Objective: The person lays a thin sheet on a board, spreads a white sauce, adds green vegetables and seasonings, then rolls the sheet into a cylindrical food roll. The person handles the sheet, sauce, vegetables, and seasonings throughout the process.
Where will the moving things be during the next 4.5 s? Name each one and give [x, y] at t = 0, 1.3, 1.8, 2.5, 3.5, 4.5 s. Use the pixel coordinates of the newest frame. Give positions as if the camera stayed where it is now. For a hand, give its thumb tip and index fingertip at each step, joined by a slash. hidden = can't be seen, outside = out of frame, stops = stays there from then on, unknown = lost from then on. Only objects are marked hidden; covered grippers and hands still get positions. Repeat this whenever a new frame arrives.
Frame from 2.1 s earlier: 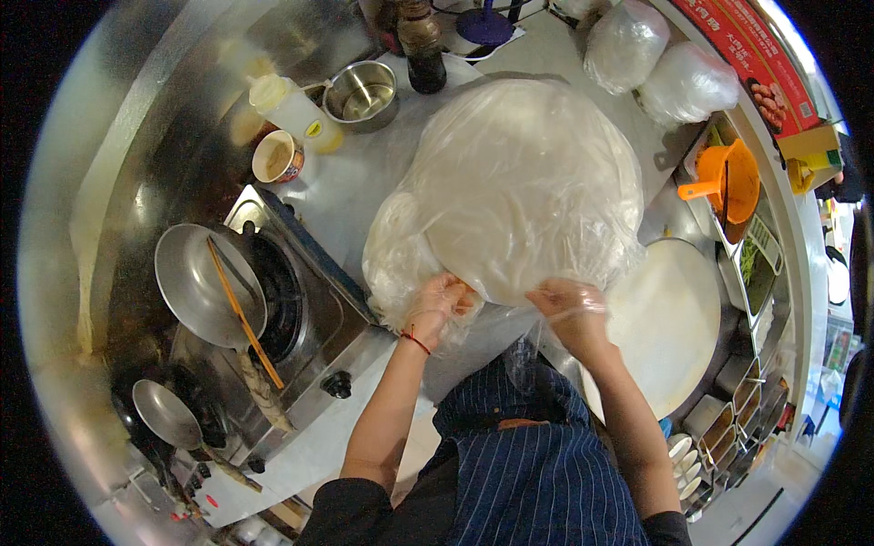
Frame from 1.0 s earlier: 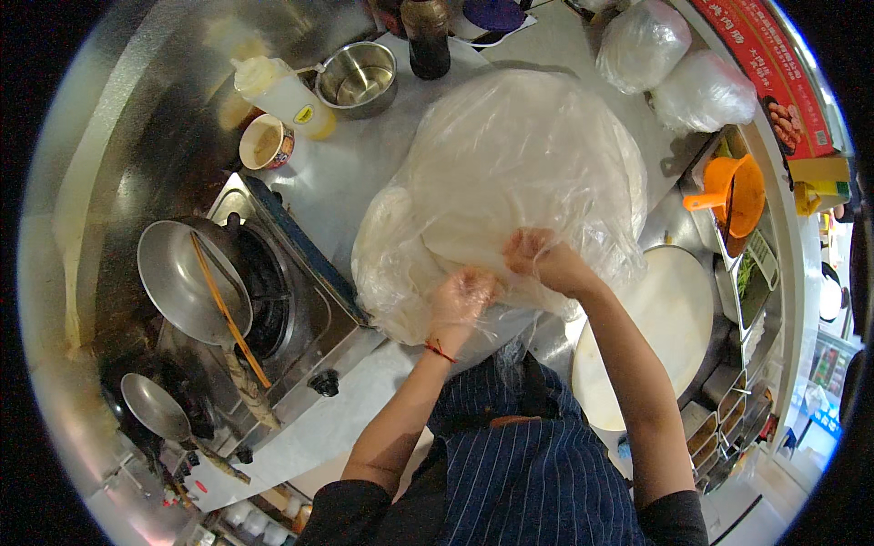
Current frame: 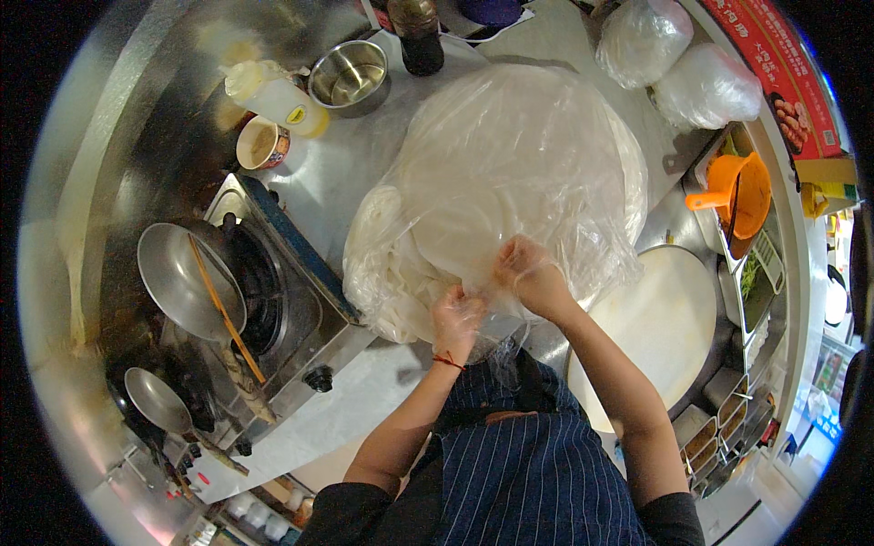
clear plastic bag covering the sheet stack: [505, 202] [508, 176] [523, 166] [556, 120] [538, 167] [503, 195]
thin translucent white sheet: hidden hidden hidden [525, 191] [544, 161] [533, 157]
left hand: [476, 299]/[472, 301] [433, 272]/[422, 263] [426, 116]/[435, 120] [496, 37]/[495, 36] [462, 149]/[462, 103] [411, 136]/[414, 139]
right hand: [497, 268]/[502, 260] [544, 157]/[541, 163] [509, 200]/[513, 202] [534, 129]/[532, 116] [583, 239]/[600, 230] [571, 219]/[573, 212]

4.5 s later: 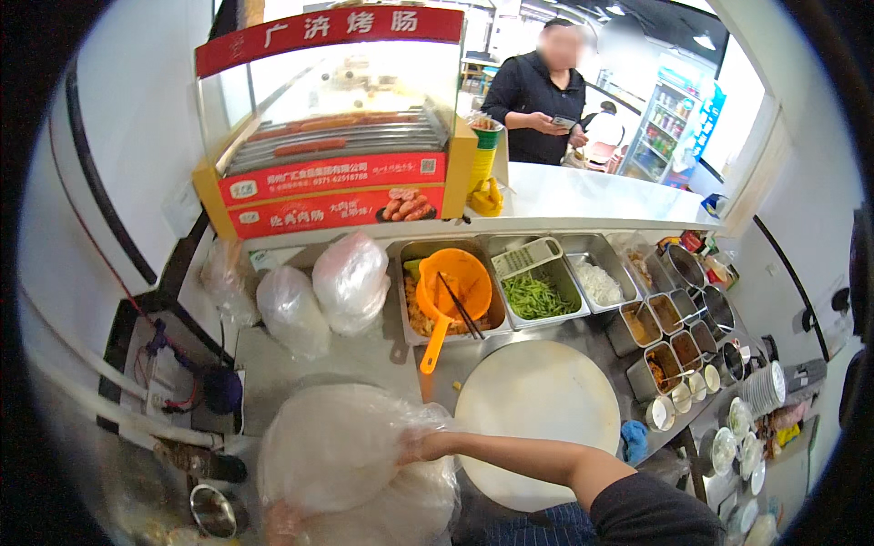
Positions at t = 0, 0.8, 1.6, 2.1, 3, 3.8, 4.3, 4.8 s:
thin translucent white sheet: [341, 450] [309, 465] [256, 454] [421, 490] [587, 373] [537, 402] [543, 413] [545, 425]
left hand: [280, 504]/[285, 502] [242, 498]/[246, 490] [171, 476]/[175, 462] outside [514, 413]/[515, 409] [518, 431]/[507, 432] [529, 485]/[531, 482] [513, 494]/[504, 494]
right hand: [394, 461]/[393, 453] [323, 429]/[312, 433] [309, 363]/[293, 361] [589, 345]/[582, 295] [648, 370]/[652, 364] [558, 422]/[567, 415] [583, 450]/[581, 447] [590, 499]/[589, 493]

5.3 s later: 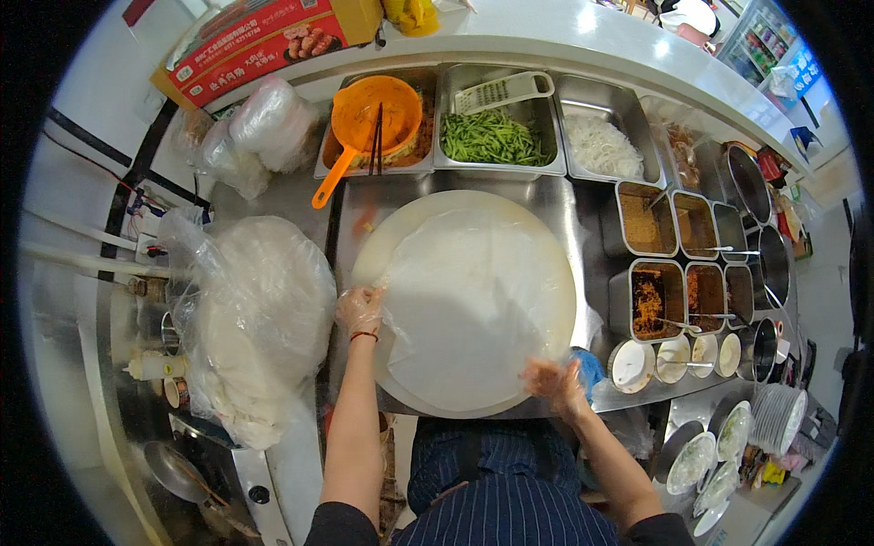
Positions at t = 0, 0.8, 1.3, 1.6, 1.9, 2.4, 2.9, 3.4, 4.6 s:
orange plastic bowl with handle: [376, 116] [376, 116] [366, 106] [305, 132] [334, 216] [399, 216] [405, 208] [373, 120] [382, 130]
pair of dark chopsticks: [377, 139] [377, 139] [374, 130] [319, 166] [350, 250] [420, 257] [419, 242] [378, 144] [391, 151]
handful of beige gluten cubes: hidden hidden hidden hidden [410, 167] [398, 197] [410, 229] [373, 135] hidden
left hand: [384, 291]/[372, 297] [474, 336]/[476, 332] [357, 160]/[347, 168] [306, 209]/[312, 209] [339, 294]/[347, 295] [407, 290]/[410, 292] [410, 288]/[412, 289] [359, 177]/[366, 175] [384, 347]/[372, 331]
right hand: [572, 361]/[526, 360] [503, 229]/[484, 217] [478, 142]/[468, 151] [401, 136]/[399, 112] [403, 172]/[394, 158] [391, 203]/[391, 201] [493, 162]/[498, 130] [541, 169]/[534, 184] [676, 400]/[681, 391]

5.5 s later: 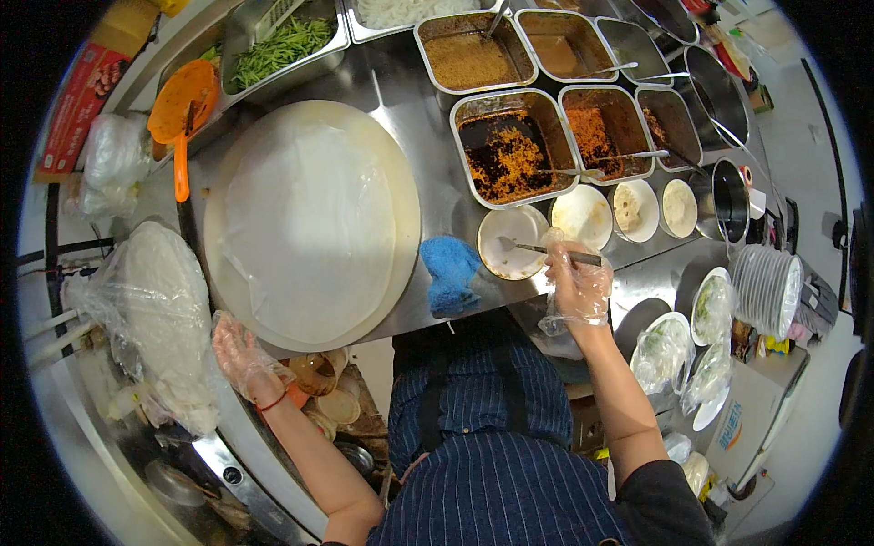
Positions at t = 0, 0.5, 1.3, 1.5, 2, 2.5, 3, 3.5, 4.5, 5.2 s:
long-handled metal spoon: [546, 250] [546, 248] [549, 248] [548, 249] [262, 221] [328, 174] [254, 291] [306, 253] [330, 229] [389, 230]
left hand: [221, 329]/[221, 319] [216, 326]/[217, 317] [217, 331]/[217, 322] [218, 341]/[219, 330] [209, 341]/[213, 335] [199, 311]/[205, 306] [202, 311]/[208, 305] [210, 307]/[215, 301] [218, 312]/[225, 307] [228, 304]/[231, 299]
right hand: [553, 254]/[552, 251] [547, 246]/[544, 246] [572, 238]/[560, 241] [579, 238]/[567, 240] [322, 183]/[325, 191] [409, 143]/[414, 146] [314, 271]/[317, 275] [392, 229]/[399, 231] [390, 213]/[390, 216] [444, 220]/[443, 221]

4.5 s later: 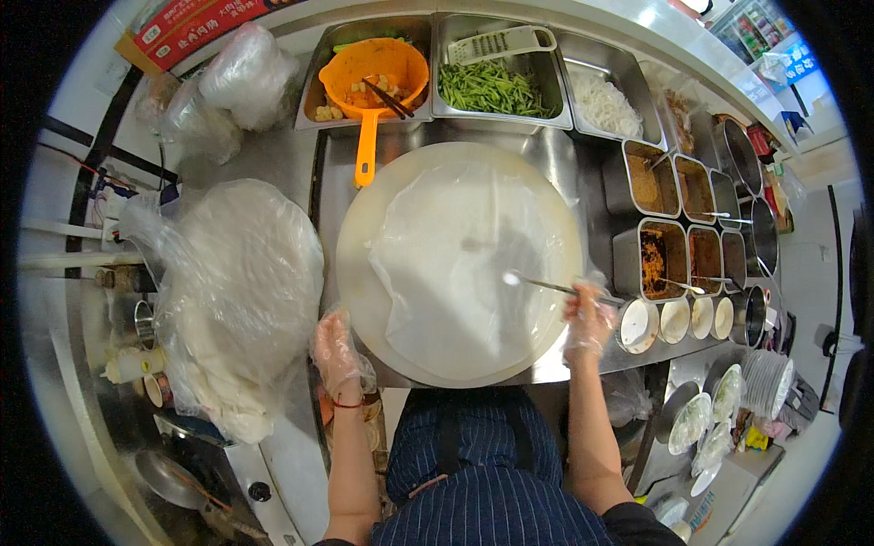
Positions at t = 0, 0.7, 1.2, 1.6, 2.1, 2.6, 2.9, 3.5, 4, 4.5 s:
long-handled metal spoon: [560, 288] [585, 300] [483, 349] [576, 336] [682, 344] [695, 334] stops
left hand: [334, 318]/[338, 314] [354, 314]/[352, 309] [390, 323]/[387, 322] [388, 314]/[378, 313] [379, 307]/[375, 311] [397, 311]/[380, 307] [391, 306]/[379, 307] [542, 387]/[536, 366] [469, 362]/[460, 350] [394, 315]/[389, 312]
right hand: [582, 286]/[574, 287] [603, 300]/[596, 300] [499, 346]/[491, 350] [573, 352]/[567, 341] [680, 342]/[673, 344] [696, 332]/[687, 335] [711, 332]/[690, 355] [595, 314]/[533, 282] [492, 304]/[496, 272] [462, 289]/[464, 251]

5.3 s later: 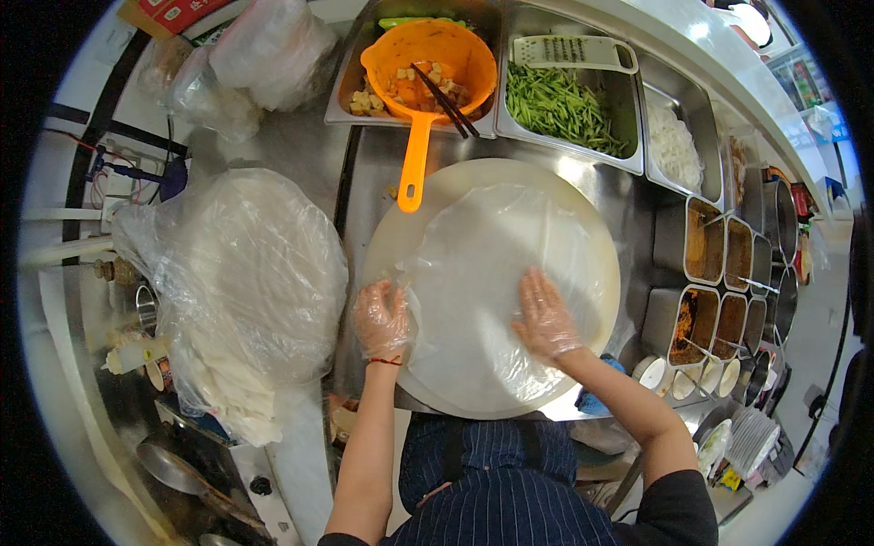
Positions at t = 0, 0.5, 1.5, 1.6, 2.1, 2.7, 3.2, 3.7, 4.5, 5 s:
left hand: [399, 293]/[389, 287] [393, 289]/[387, 285] [412, 287]/[405, 268] [416, 324]/[409, 311] [393, 330]/[388, 330] [362, 330]/[361, 330] [403, 328]/[399, 327] [430, 356]/[423, 357] [422, 353]/[413, 357] [420, 355]/[411, 360]
right hand: [507, 329]/[512, 285] [459, 289]/[460, 243] [554, 260]/[563, 225] [579, 236]/[596, 206] [445, 314]/[449, 269] [460, 313]/[475, 273] [414, 413]/[418, 372] [556, 356]/[582, 330] [521, 279]/[537, 240] [573, 289]/[598, 257]

